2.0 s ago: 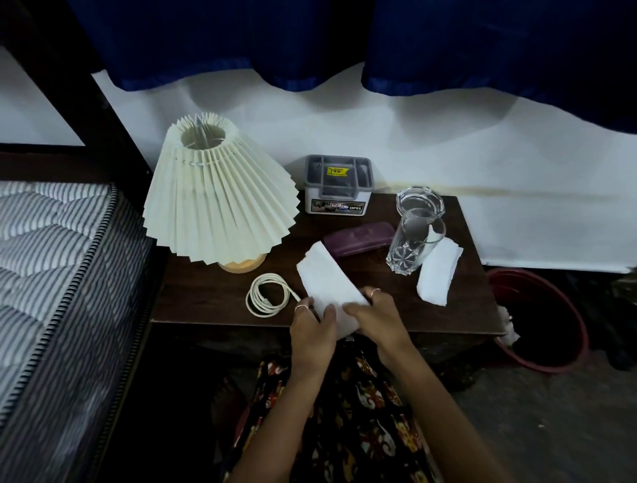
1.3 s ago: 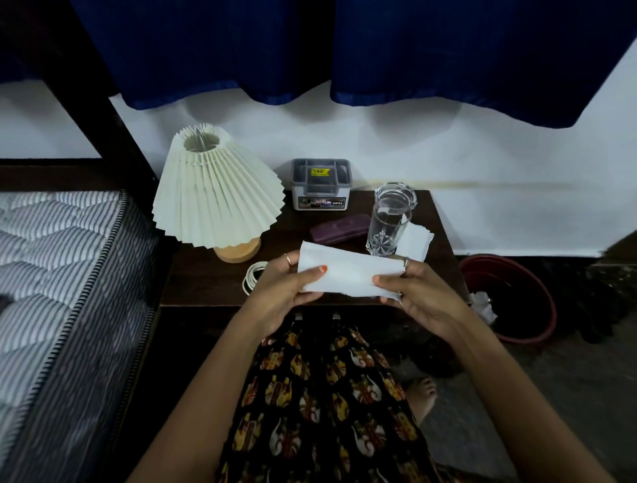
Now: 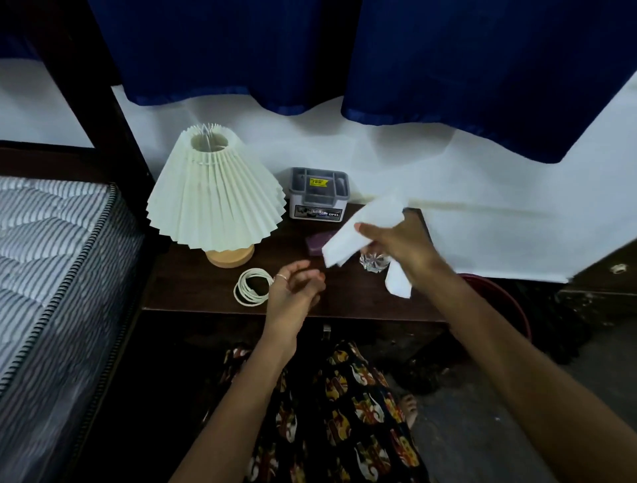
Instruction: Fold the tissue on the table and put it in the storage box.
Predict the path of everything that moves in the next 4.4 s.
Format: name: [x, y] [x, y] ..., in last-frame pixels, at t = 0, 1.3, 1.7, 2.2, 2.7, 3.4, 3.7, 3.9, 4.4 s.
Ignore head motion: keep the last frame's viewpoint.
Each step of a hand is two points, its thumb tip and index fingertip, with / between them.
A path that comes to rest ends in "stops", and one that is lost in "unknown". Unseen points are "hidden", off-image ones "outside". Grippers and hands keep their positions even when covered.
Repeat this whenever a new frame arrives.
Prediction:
white tissue: [362, 229] [346, 175] stops
white tissue: [398, 280] [398, 280] [398, 280] [409, 257] [399, 302] [375, 315] [377, 335] [372, 325] [339, 257]
left hand: [322, 277]/[312, 262] [336, 310]/[338, 296] [334, 312]/[336, 292] [340, 315]/[340, 294] [379, 289]/[390, 300] [338, 306]/[332, 289] [308, 317]/[327, 322] [302, 284]/[318, 295] [310, 275]/[304, 263]
right hand: [357, 228]/[365, 222] [376, 152]/[374, 163] [419, 270]/[424, 272] [404, 280]/[405, 272] [415, 348]/[408, 304] [412, 346]/[408, 324] [422, 340]/[416, 334] [429, 317]/[409, 315] [335, 244]/[338, 236]

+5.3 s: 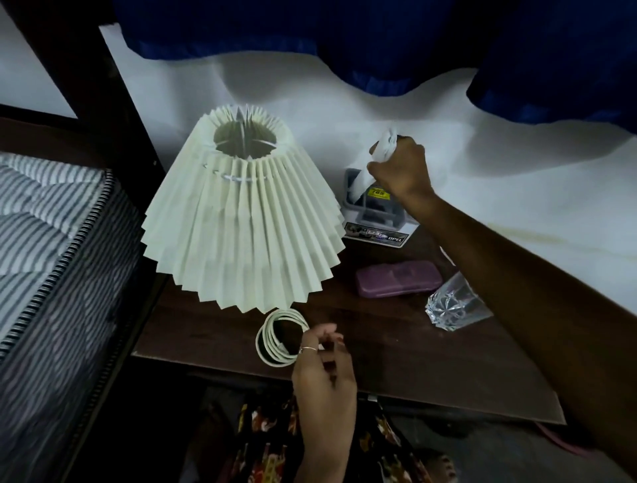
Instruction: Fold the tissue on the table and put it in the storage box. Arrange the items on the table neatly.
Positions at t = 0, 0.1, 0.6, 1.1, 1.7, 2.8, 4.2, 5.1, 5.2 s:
white tissue: [373, 165] [371, 169] [360, 170] stops
lamp with pleated shade: [245, 215] [245, 215] [245, 215] [245, 215] [250, 187] [251, 156] stops
coiled white cable: [283, 337] [283, 337] [283, 337] [283, 337] [283, 337] [283, 337] [299, 270] [314, 276] [314, 276]
left hand: [341, 338]/[343, 325] [342, 340]/[343, 325] [343, 352]/[346, 329] [228, 321]/[204, 291] [252, 277]/[224, 293] [245, 277]/[236, 250] [285, 268]/[283, 257] [376, 303]/[391, 264] [375, 294]/[389, 260]
right hand: [378, 167]/[373, 160] [375, 173]/[375, 165] [390, 159]/[381, 147] [328, 303]/[317, 291] [283, 268]/[292, 255] [286, 268]/[291, 258] [310, 276]/[309, 276] [396, 328]/[394, 311] [398, 329]/[396, 311]

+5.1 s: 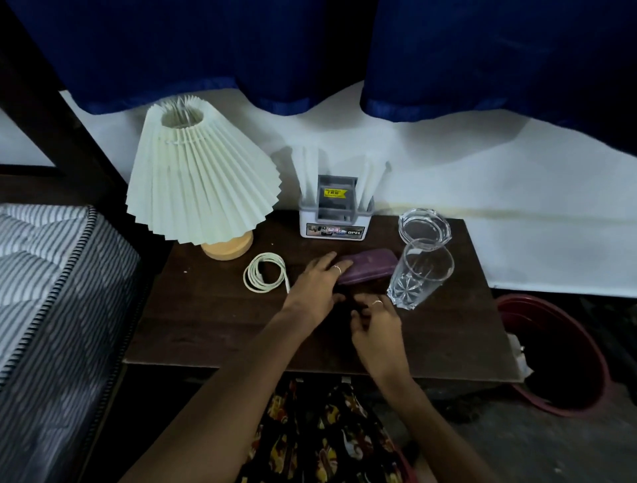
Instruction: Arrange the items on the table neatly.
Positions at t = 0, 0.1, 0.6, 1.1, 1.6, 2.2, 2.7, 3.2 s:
purple glasses case: [364, 266] [364, 266] [345, 268] [347, 255] stops
clear drinking glass: [419, 276] [419, 276] [419, 276] [419, 276] [412, 276] [444, 211] [429, 212] [429, 213]
left hand: [339, 292]/[349, 256] [337, 285]/[347, 252] [319, 248]/[329, 252] [327, 274]/[322, 239] [352, 324]/[336, 281] [346, 359]/[327, 320] [344, 359]/[319, 311] [345, 360]/[316, 307]
right hand: [355, 312]/[354, 298] [358, 313]/[356, 297] [351, 301]/[356, 264] [342, 295]/[346, 264] [404, 288]/[409, 231] [433, 222]/[447, 177] [413, 218]/[428, 179] [419, 208]/[444, 170]

